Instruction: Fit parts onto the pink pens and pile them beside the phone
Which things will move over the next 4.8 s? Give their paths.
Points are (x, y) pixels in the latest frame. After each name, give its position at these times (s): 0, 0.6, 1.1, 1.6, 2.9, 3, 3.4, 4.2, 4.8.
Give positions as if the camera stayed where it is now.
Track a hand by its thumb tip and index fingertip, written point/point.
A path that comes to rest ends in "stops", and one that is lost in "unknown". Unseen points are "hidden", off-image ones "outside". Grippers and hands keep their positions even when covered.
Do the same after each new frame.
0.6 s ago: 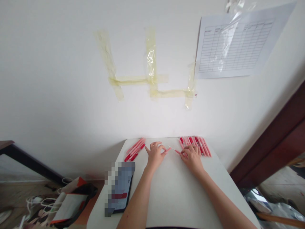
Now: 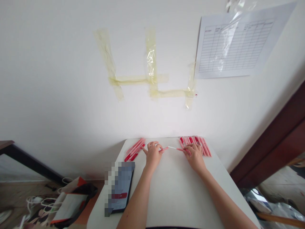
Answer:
left hand: (163, 152)/(162, 151) (164, 153)/(164, 151) (168, 155)/(169, 153) stops
right hand: (184, 150)/(184, 149) (183, 151)/(183, 150) (182, 152)/(181, 151) (182, 152)/(181, 151) (181, 152)/(182, 151) (182, 152)/(182, 152) (181, 152)/(182, 152) stops

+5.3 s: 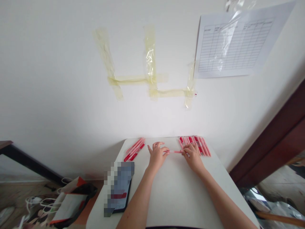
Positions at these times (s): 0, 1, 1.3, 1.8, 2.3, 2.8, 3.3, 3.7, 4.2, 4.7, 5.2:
pink pen half with white refill: (170, 152) (170, 151) (171, 152) (171, 152) (172, 154) (178, 145) (196, 143) (200, 146) (199, 147) (199, 147) (196, 141)
pink pen barrel: (179, 152) (178, 152) (179, 153) (179, 152) (180, 153) (186, 150) (190, 153) (189, 156) (188, 157) (188, 157) (190, 153)
left hand: (169, 154)/(169, 152) (168, 152)/(169, 151) (169, 153)/(170, 151) (168, 152)/(170, 151) (173, 155)/(172, 153) (169, 152)/(166, 145) (167, 152)/(166, 147) (167, 152)/(166, 149) (167, 152)/(166, 149) (167, 152)/(166, 150) (168, 155)/(166, 152)
right hand: (182, 151)/(182, 155) (181, 152)/(181, 153) (181, 151)/(182, 157) (180, 152)/(181, 154) (179, 154)/(176, 148) (184, 149)/(181, 146) (200, 141)/(194, 148) (204, 142)/(200, 153) (203, 143)/(200, 153) (205, 142)/(200, 153) (192, 151)/(191, 142)

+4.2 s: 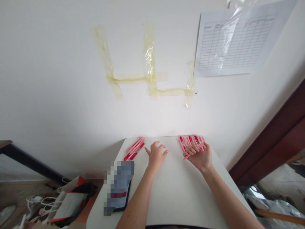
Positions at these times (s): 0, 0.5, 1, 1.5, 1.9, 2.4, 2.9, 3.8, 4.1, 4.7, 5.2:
pink pen half with white refill: (199, 146) (199, 146) (195, 140) (203, 144) hidden hidden hidden hidden hidden hidden hidden
pink pen barrel: (188, 156) (187, 156) (190, 152) (199, 136) (197, 140) stops
clear pen barrel with red grip: (134, 155) (134, 155) (134, 155) (134, 155) (134, 155) (134, 155) (134, 155) (137, 158) (136, 159) (164, 149) (169, 152)
left hand: (167, 151)/(166, 148) (167, 151)/(165, 149) (167, 154)/(166, 151) (167, 154)/(166, 151) (167, 154)/(166, 151) (167, 155)/(165, 149) (154, 147)/(151, 144) (149, 147)/(152, 144) (148, 148)/(150, 146) (164, 149)/(167, 148) (167, 153)/(168, 151)
right hand: (203, 142)/(200, 152) (205, 141)/(200, 152) (191, 151)/(191, 141) (202, 143)/(200, 139) (199, 145)/(197, 140) (191, 147)/(189, 141) (175, 161)/(169, 158) (178, 157)/(173, 156) (178, 157)/(173, 156) (179, 155)/(175, 153) (180, 156)/(175, 153)

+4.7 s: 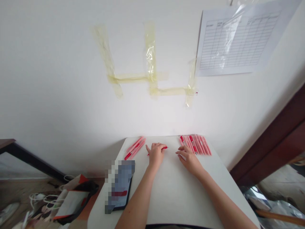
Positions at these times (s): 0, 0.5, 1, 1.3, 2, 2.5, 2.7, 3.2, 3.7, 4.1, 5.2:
clear pen barrel with red grip: (164, 148) (169, 151) (173, 152) (175, 152) (176, 151) stops
left hand: (164, 149)/(167, 148) (167, 153)/(169, 151) (166, 153)/(167, 152) (169, 154)/(170, 152) (169, 152)/(169, 151) (170, 152)/(171, 152) (170, 153)/(171, 153) (169, 152)/(171, 153) (171, 150)/(172, 149) (172, 151)/(173, 151) (170, 150)/(171, 149)
right hand: (180, 155)/(175, 153) (180, 155)/(176, 153) (180, 153)/(177, 149) (180, 153)/(178, 152) (181, 151)/(179, 152) (183, 150)/(180, 152) (184, 150)/(180, 152) (184, 150)/(180, 153) (184, 149)/(183, 152) (183, 149)/(184, 156) (181, 151)/(181, 150)

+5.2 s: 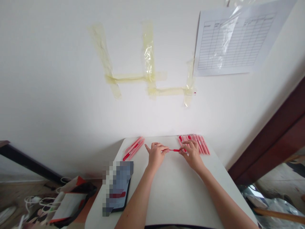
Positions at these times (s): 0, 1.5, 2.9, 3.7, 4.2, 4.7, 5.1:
clear pen barrel with red grip: (176, 150) (177, 150) (180, 148) (184, 143) (180, 149) stops
thin red ink refill: hidden hidden (172, 148) (171, 146) (167, 144) stops
left hand: (169, 150)/(170, 149) (169, 152)/(171, 151) (167, 150)/(168, 149) (164, 149)/(166, 148) stops
right hand: (180, 151)/(180, 150) (182, 149)/(180, 147) (185, 147)/(183, 146) (190, 144)/(188, 142) (182, 149)/(182, 148) (181, 152)/(183, 153) (180, 153)/(184, 154)

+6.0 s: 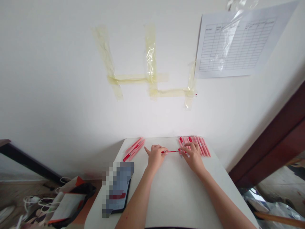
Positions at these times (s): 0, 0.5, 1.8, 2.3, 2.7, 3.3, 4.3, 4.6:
pen top with red clip: (164, 152) (162, 150) (161, 149) (163, 152) (163, 151) (158, 149) (159, 149) (165, 153)
thin red ink refill: (172, 151) (170, 150) (167, 146) (172, 151) (173, 151) (176, 152) (175, 154) (175, 154)
left hand: (167, 154)/(168, 151) (164, 152)/(166, 150) (162, 150)/(163, 148) (166, 153)/(167, 150) (165, 153)/(167, 151) (159, 149)/(160, 147) (161, 150)/(162, 148) (168, 154)/(170, 152)
right hand: (182, 151)/(180, 149) (183, 150)/(182, 150) (178, 154)/(179, 155) (181, 151)/(178, 148) (181, 151)/(179, 151) (181, 153)/(182, 155) (178, 155)/(179, 157) (178, 154)/(176, 150)

